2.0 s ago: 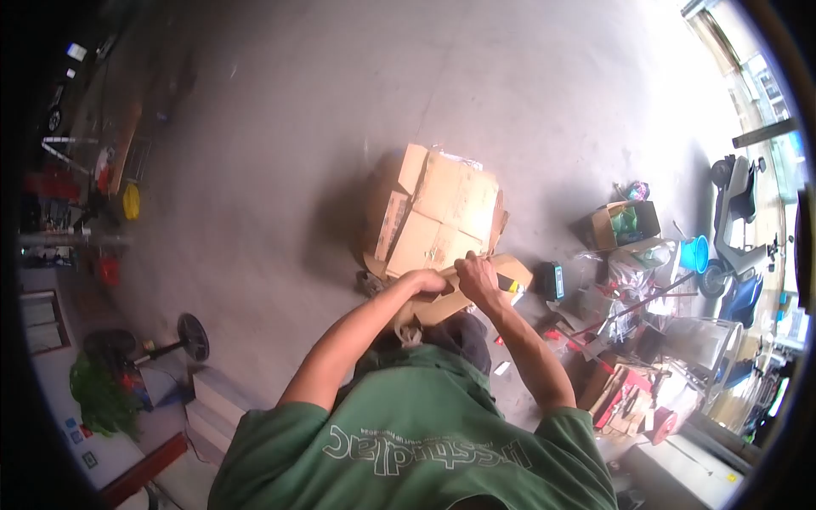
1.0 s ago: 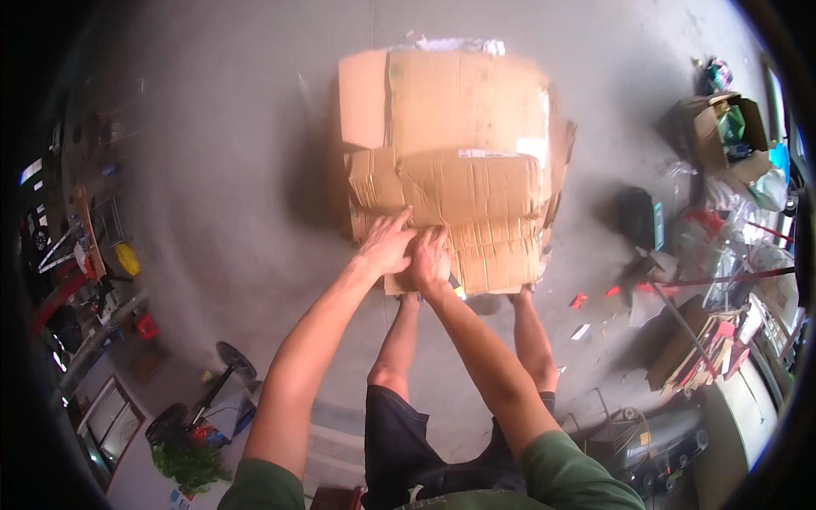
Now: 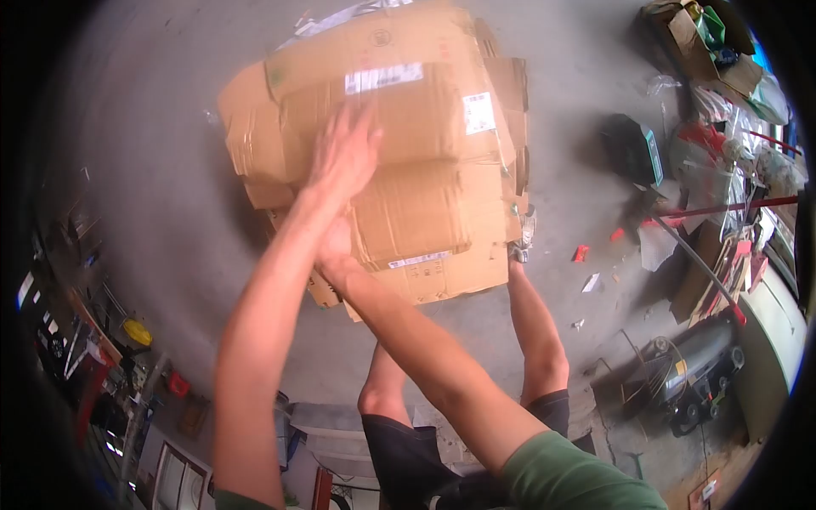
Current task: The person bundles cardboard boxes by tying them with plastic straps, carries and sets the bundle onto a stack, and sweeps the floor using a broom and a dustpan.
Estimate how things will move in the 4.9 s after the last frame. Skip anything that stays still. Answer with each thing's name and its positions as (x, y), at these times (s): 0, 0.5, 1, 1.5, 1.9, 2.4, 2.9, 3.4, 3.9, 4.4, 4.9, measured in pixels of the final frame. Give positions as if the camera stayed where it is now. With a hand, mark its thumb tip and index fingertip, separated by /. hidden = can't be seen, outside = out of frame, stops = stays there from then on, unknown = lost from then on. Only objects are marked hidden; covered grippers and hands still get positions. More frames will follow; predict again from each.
flattened cardboard box with white labels: (376, 172) (389, 170) (369, 161) (369, 152) (363, 153) (370, 153) (379, 163) stops
black and yellow utility knife: (504, 265) (564, 219) (557, 152) stops
white plastic strap: hidden hidden (369, 5) (369, 5) (366, 11) outside (389, 245) (371, 280) (402, 307) (375, 318) (382, 340)
left hand: (372, 130)/(361, 96) (378, 115)/(368, 91) (364, 130)/(347, 105) (359, 131)/(318, 128) (359, 133)/(318, 131) (357, 138)/(316, 136) (344, 151)/(336, 148) (368, 229)/(371, 238) (392, 270)/(374, 249) (418, 406)/(423, 408) (445, 458)/(445, 455)
right hand: (311, 224)/(315, 207) (560, 162)/(567, 167) (395, 127)/(416, 95) (385, 125)/(408, 94) (361, 24)/(379, 18) outside (429, 318)/(422, 331) (455, 301)/(455, 299) (472, 368)/(479, 378) (436, 345)/(463, 340) (369, 126)/(348, 112)

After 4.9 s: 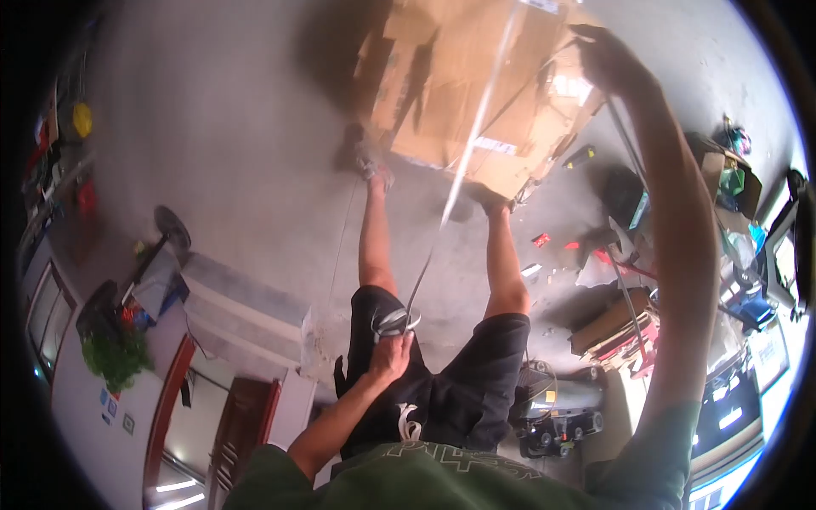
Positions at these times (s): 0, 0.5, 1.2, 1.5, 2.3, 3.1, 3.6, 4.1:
white plastic strap: (462, 172) (475, 139) (510, 110) (557, 166) (544, 93) (572, 88) (567, 78) (505, 72)
left hand: (411, 336)/(406, 334) (417, 345)/(407, 350) (516, 377)/(508, 376) (548, 376)/(540, 374) (519, 142)/(511, 138) (576, 91)/(575, 95) (487, 0)/outside (387, 11)/(359, 11)
right hand: (579, 51)/(568, 34) (543, 8)/outside (499, 25)/(504, 29) (528, 93)/(541, 104) (564, 103)/(569, 98) (581, 102)/(597, 97) (597, 102)/(597, 107) (581, 117)/(582, 118)

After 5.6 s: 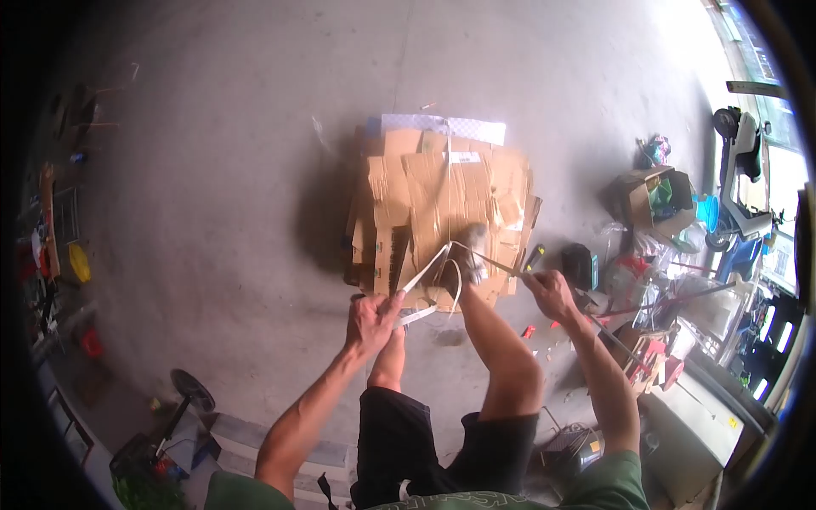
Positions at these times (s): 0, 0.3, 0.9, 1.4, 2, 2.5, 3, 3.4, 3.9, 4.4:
white plastic strap: (451, 244) (472, 225) (460, 219) (454, 226) (439, 222) (423, 224) (433, 215) (434, 213) (430, 215) (429, 218)
left hand: (401, 294)/(392, 312) (415, 270)/(395, 303) (333, 204)/(315, 212) (324, 196)/(312, 203) (308, 193)/(303, 202) (319, 198)/(321, 200) (318, 213)/(322, 213) (320, 221)/(325, 221) (317, 229)/(323, 228) (312, 232)/(319, 230)
right hand: (527, 276)/(539, 290) (552, 259)/(560, 275) (560, 216)/(564, 225) (527, 214)/(528, 218) (537, 230)/(535, 236) (517, 236)/(516, 234) (501, 251)/(501, 244) (501, 251)/(500, 242) (501, 255)/(500, 248) (502, 272)/(501, 269)

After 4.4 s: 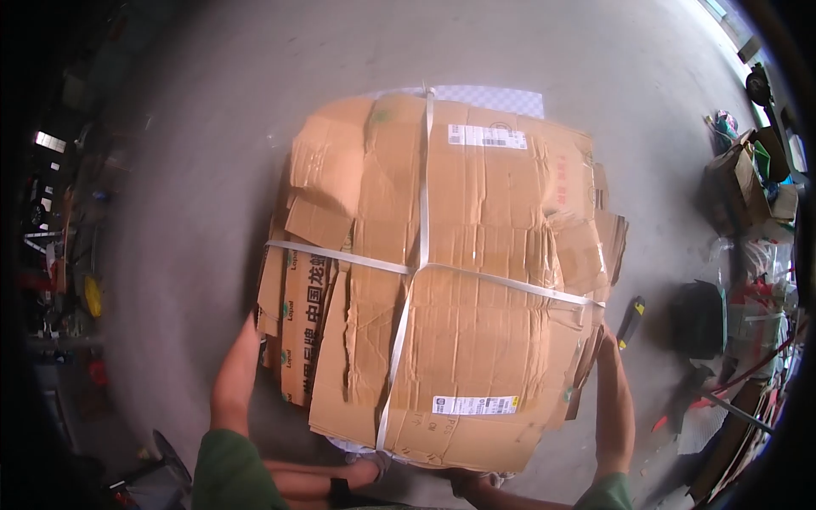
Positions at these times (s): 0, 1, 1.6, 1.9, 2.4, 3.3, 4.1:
stack of flattened cardboard: (436, 280) (363, 231) (435, 211) (447, 225) (447, 225) (506, 337) (525, 316)
white plastic strap: (417, 269) (208, 282) (421, 202) (412, 204) (401, 211) (579, 290) (643, 330)
left hand: (246, 295)/(261, 296) (114, 260)/(123, 278) (265, 141)/(275, 141) (210, 108)/(209, 103) (433, 226)/(427, 261) (619, 460)/(575, 492) (649, 398)/(597, 443)
right hand: (579, 363)/(577, 357) (729, 289)/(718, 314) (639, 210)/(625, 219) (630, 258)/(635, 266) (640, 335)/(646, 345) (641, 441)/(608, 459) (643, 480)/(640, 491)

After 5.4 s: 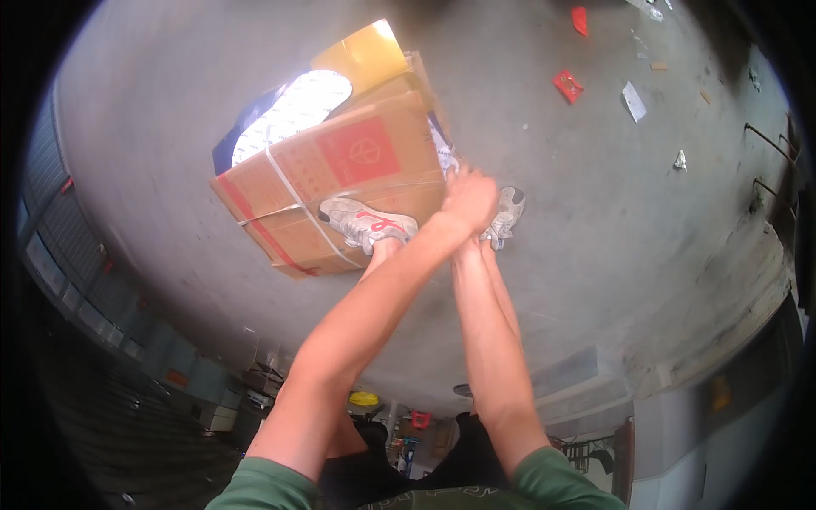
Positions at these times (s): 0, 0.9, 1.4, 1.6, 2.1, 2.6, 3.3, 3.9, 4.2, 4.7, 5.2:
white plastic strap: (306, 207) (415, 172) (425, 168) (428, 167) (425, 173) (431, 167) (425, 177) (423, 170) (421, 172) (428, 175) (431, 176)
left hand: (494, 193)/(482, 192) (377, 143)/(392, 159) (387, 129)/(400, 152) (397, 134)/(402, 162) (396, 149)/(391, 181) (421, 165)/(410, 190) (411, 176)/(420, 182) (442, 188)/(432, 172) (439, 192)/(435, 181) (428, 184)/(434, 186) (438, 188)/(443, 190)
right hand: (464, 184)/(461, 184) (445, 176)/(453, 190) (470, 171)/(483, 177) (485, 186)/(496, 194) (487, 189)/(500, 196) (482, 187)/(487, 184) (460, 191)/(447, 188) (433, 168)/(439, 182) (419, 154)/(424, 169) (434, 173)/(436, 178) (434, 180)/(438, 187)

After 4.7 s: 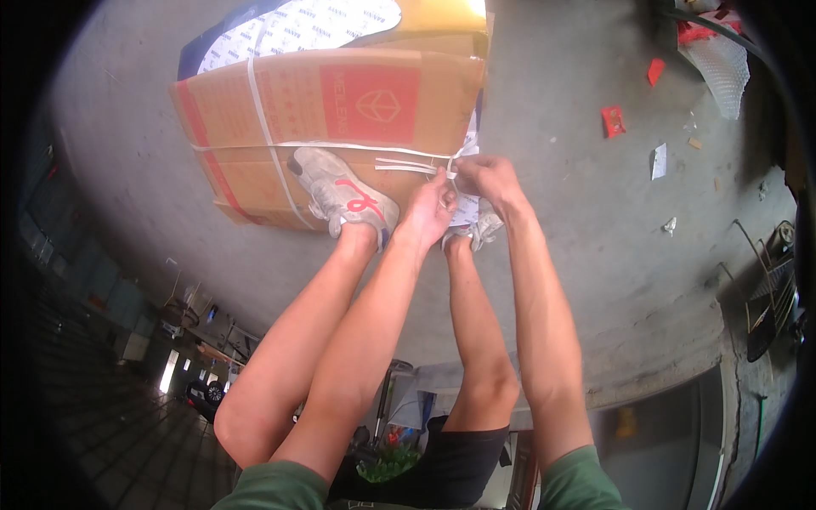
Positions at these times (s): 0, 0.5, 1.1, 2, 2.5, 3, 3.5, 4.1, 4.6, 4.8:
left hand: (442, 168)/(448, 173) (447, 175)/(453, 178) (452, 162)/(456, 171) (448, 163)/(439, 165) (441, 162)/(442, 166) (451, 156)/(454, 168) (446, 154)/(454, 169) (445, 160)/(449, 163) (459, 164)/(461, 172) (455, 166)/(446, 167)
right hand: (462, 162)/(459, 166) (458, 169)/(459, 178) (455, 176)/(459, 174) (451, 167)/(461, 174) (457, 169)/(457, 177) (465, 172)/(467, 154) (458, 176)/(462, 160) (459, 172)/(462, 162) (458, 189)/(469, 182) (455, 182)/(466, 187)

